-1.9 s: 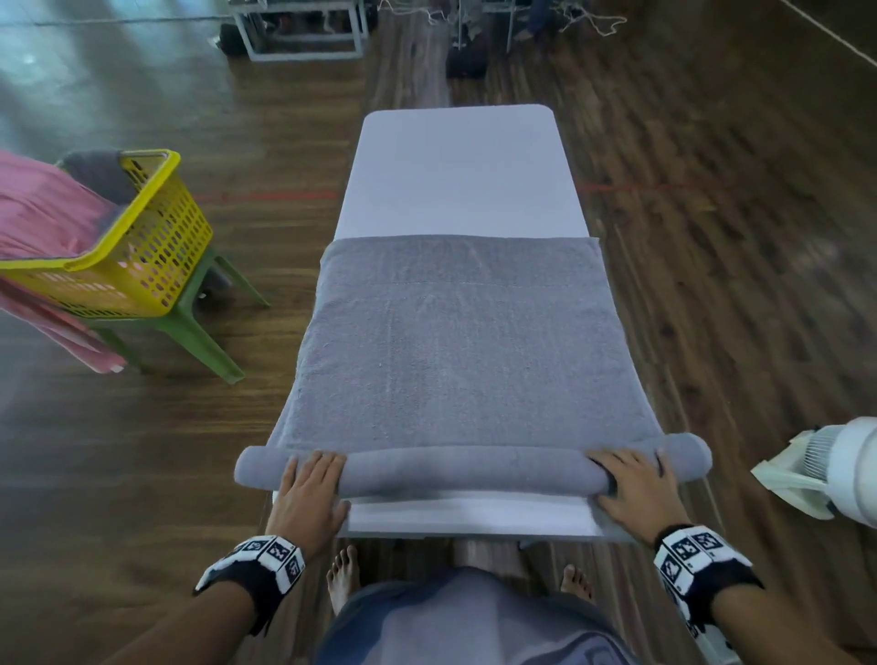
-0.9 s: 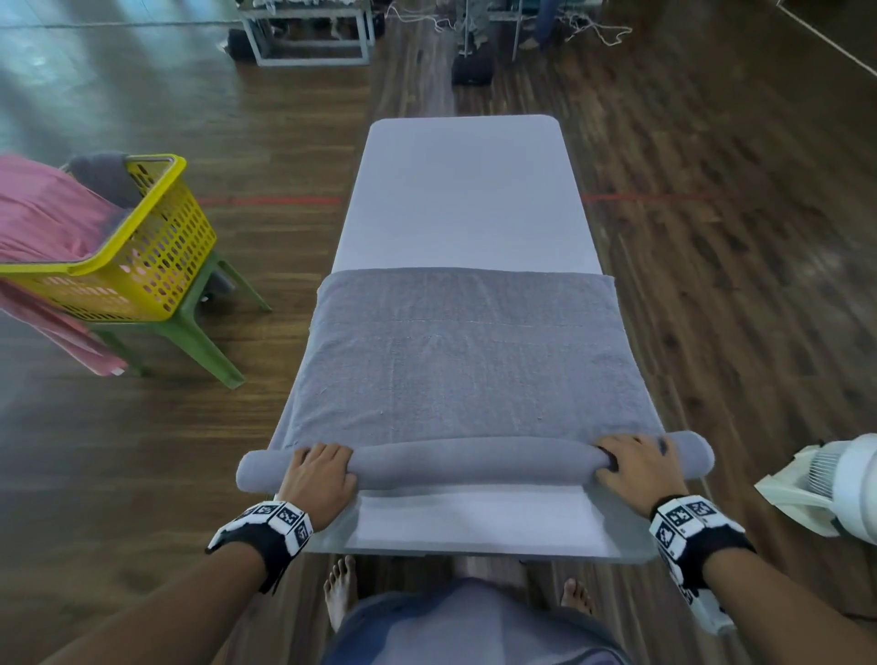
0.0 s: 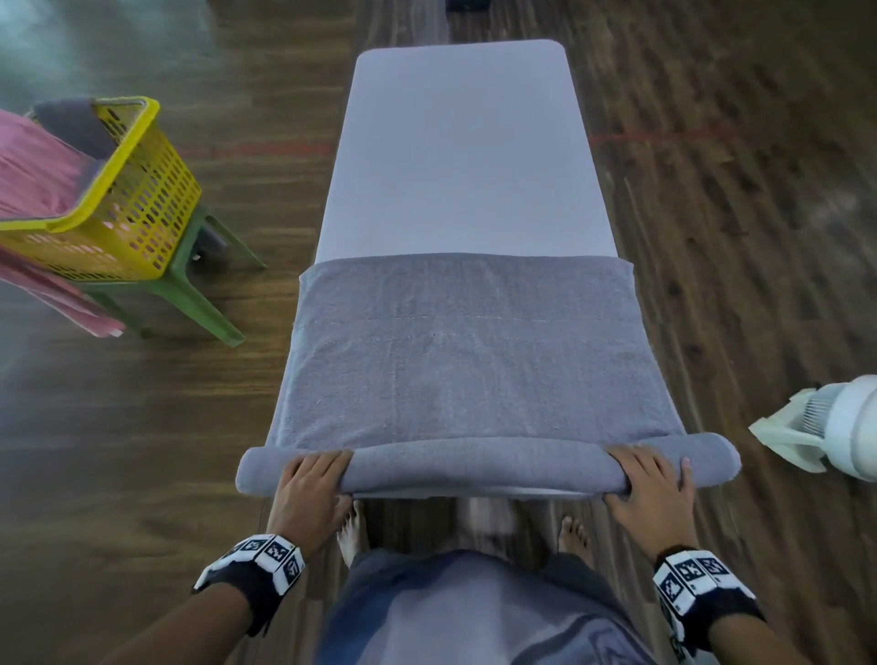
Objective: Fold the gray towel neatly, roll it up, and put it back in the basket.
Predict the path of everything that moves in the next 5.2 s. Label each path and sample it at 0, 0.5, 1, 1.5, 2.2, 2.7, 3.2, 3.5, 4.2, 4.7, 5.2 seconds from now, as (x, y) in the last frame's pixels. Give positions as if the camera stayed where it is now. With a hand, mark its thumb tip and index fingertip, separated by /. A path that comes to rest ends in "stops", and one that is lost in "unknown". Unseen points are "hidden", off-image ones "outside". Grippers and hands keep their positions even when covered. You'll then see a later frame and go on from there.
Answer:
gray towel: (474, 381) (473, 361) (472, 346) (474, 330) (472, 340) (471, 338) (474, 370) (476, 398) (477, 410) (478, 399) (480, 381)
left hand: (349, 498)/(350, 464) (355, 457)/(345, 414) (358, 416)/(348, 385) (358, 378)/(353, 359) (356, 419)/(353, 381) (364, 407)/(358, 366) (354, 430)/(359, 399) (354, 459)/(357, 425) (360, 469)/(358, 418) (362, 447)/(355, 399) (363, 406)/(359, 364)
right hand: (605, 502)/(605, 459) (586, 455)/(596, 411) (587, 401)/(594, 369) (588, 377)/(588, 353) (587, 395)/(582, 360) (573, 389)/(581, 342) (586, 428)/(587, 388) (591, 465)/(593, 419) (593, 462)/(591, 413) (582, 433)/(582, 388) (573, 400)/(576, 359)

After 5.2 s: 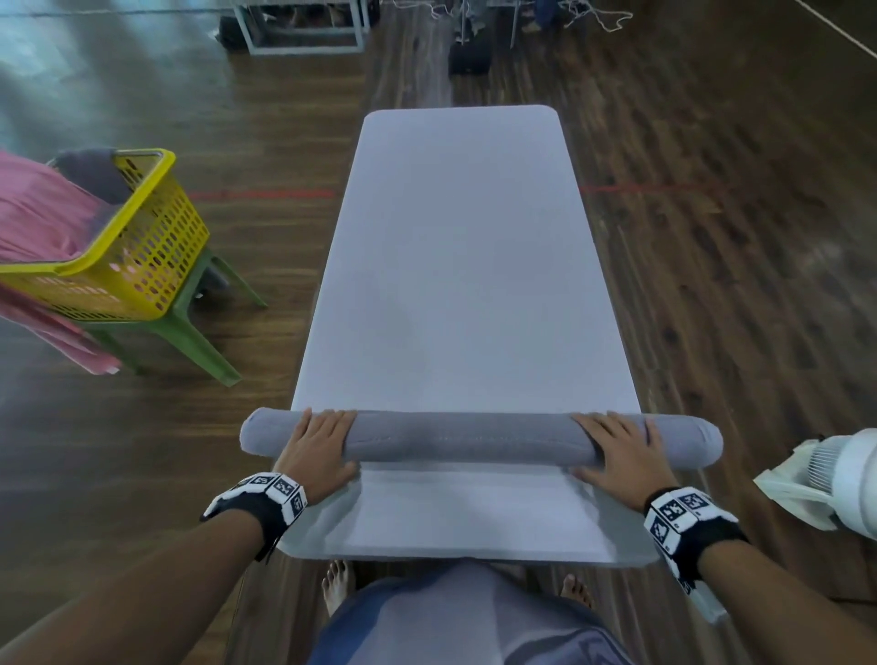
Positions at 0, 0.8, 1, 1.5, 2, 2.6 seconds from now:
gray towel: (477, 437) (471, 418) (474, 415) (476, 408) (481, 332) (482, 362)
left hand: (356, 462)/(354, 417) (439, 450)/(439, 402) (399, 443)/(405, 397) (341, 437)/(328, 400) (459, 426)/(421, 406) (486, 437)/(450, 414)
right hand: (571, 459)/(574, 416) (491, 439)/(487, 399) (528, 434)/(532, 396) (610, 423)/(622, 405) (513, 410)/(552, 383) (492, 428)/(532, 385)

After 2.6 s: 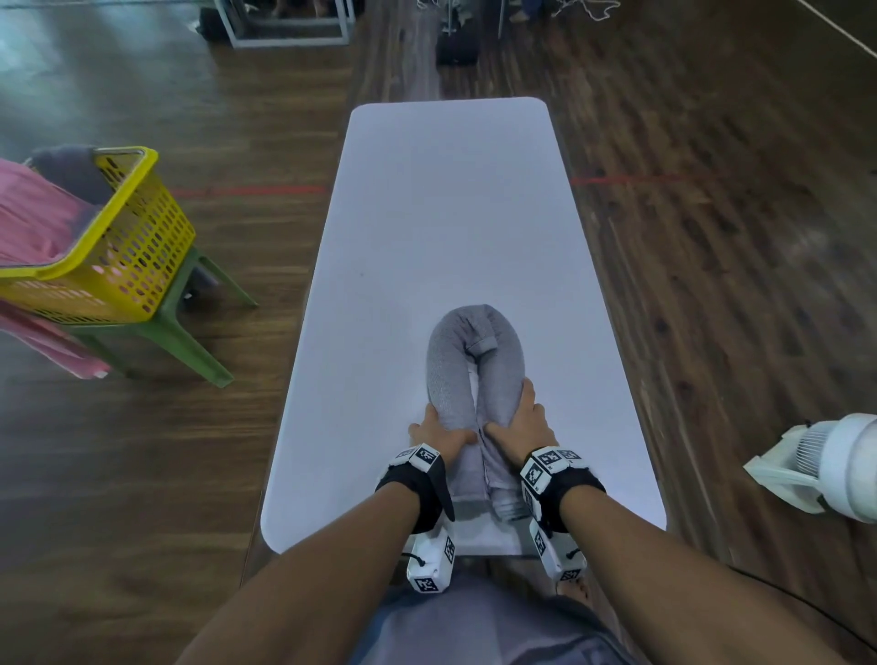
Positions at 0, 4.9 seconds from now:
gray towel: (476, 359) (44, 202)
left hand: (481, 434)/(445, 412) outside
right hand: (487, 425)/(526, 381) (25, 217)/(63, 184)

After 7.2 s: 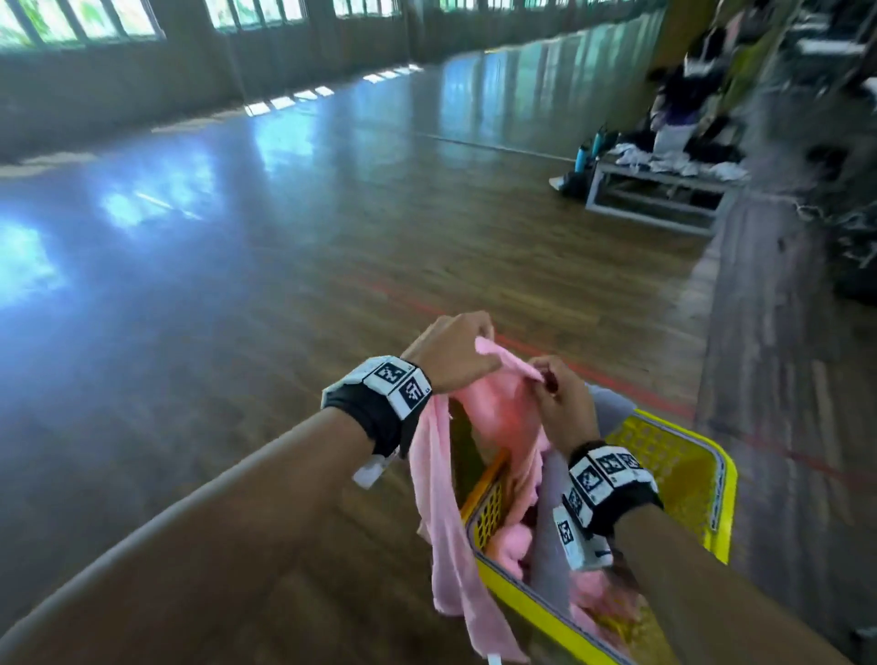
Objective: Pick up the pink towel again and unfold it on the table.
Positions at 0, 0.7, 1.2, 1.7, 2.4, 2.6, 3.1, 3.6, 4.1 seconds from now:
pink towel: (480, 452) (373, 310) (234, 361) (269, 429) (264, 420) (251, 429) (211, 484) (216, 527) (259, 521)
left hand: (498, 352)/(493, 347) outside outside (27, 160)/(67, 195) (30, 186)/(20, 222) (33, 222)/(73, 233) outside (62, 292)/(85, 328) (141, 364)/(111, 415)
right hand: (534, 382)/(525, 372) outside outside/(125, 49) (27, 133)/(62, 146) outside/(60, 250) outside/(5, 199) outside/(20, 281) (37, 336)/(104, 373) (172, 288)/(181, 323)

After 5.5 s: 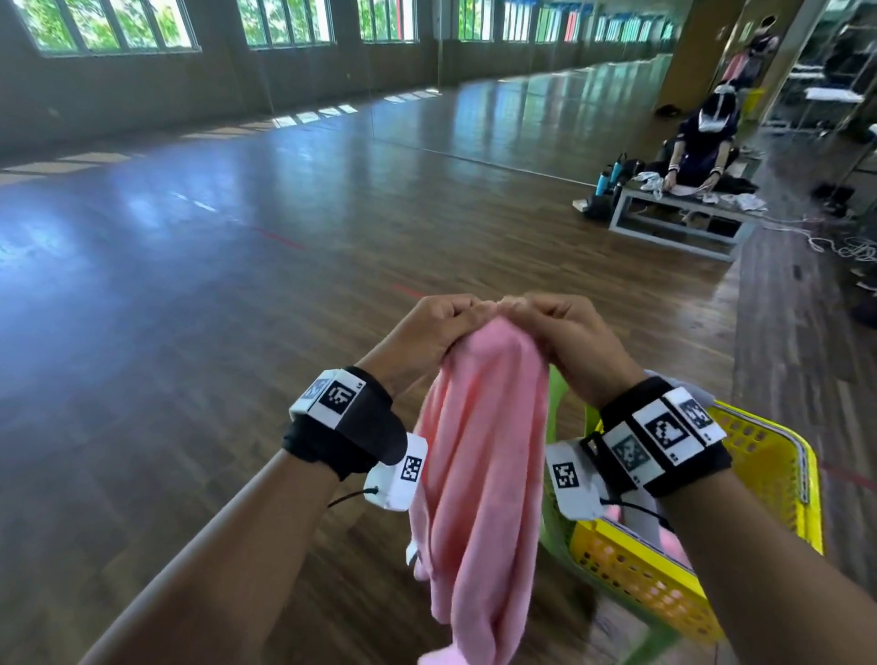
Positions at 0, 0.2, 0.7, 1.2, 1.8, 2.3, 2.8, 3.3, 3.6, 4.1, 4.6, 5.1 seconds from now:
pink towel: (482, 480) (482, 477) (490, 469) (483, 496) (521, 490) (514, 502) (522, 519) (513, 537) (529, 528) (540, 527) (531, 535) (557, 494)
left hand: (493, 310)/(493, 332) (486, 293)/(487, 316) (522, 305)/(505, 334) (516, 312)/(494, 345) (536, 330)/(496, 364) (557, 343)/(538, 369) (540, 362)/(498, 393) (570, 371)/(542, 400) (550, 352)/(538, 373) (555, 374)/(553, 370) (550, 410)/(558, 415) (542, 403)/(547, 427)
right hand: (504, 304)/(500, 335) (491, 321)/(488, 350) (542, 293)/(525, 313) (517, 340)/(510, 370) (570, 324)/(561, 359) (577, 340)/(552, 362) (570, 387)/(561, 405) (561, 396)/(539, 409) (563, 398)/(546, 406) (575, 393)/(565, 398) (578, 391)/(558, 394) (651, 316)/(637, 325)

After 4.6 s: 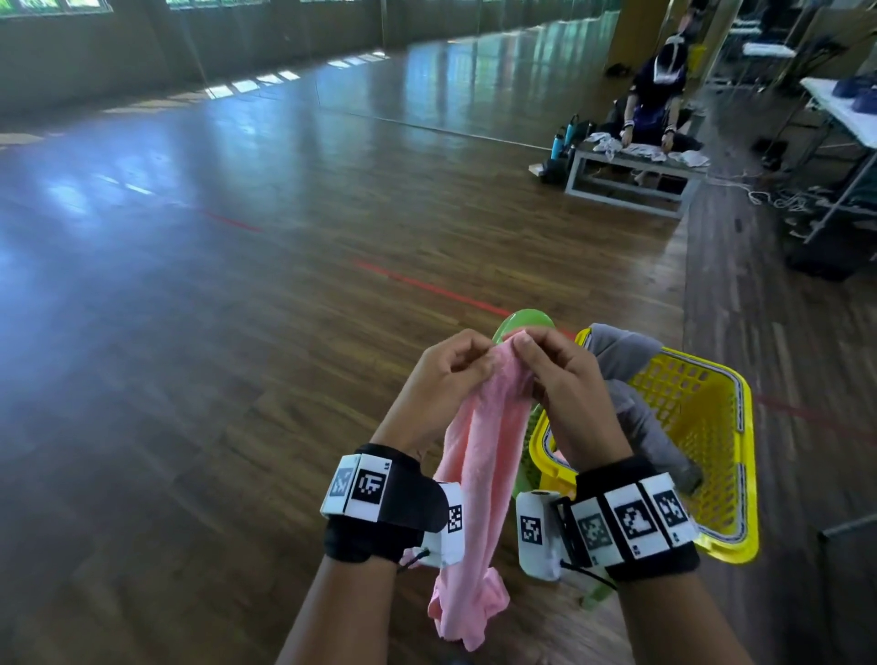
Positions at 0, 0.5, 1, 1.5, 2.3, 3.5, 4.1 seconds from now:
pink towel: (482, 480) (505, 440) (500, 451) (503, 481) (712, 505) outside outside
left hand: (495, 361)/(504, 365) (488, 355)/(493, 377) (481, 340)/(479, 369) (506, 350)/(504, 380) (731, 402)/(723, 424) outside outside
right hand: (520, 339)/(501, 344) (585, 260)/(572, 269) (534, 308)/(537, 338) (502, 378)/(503, 388) (770, 409)/(749, 403) outside outside

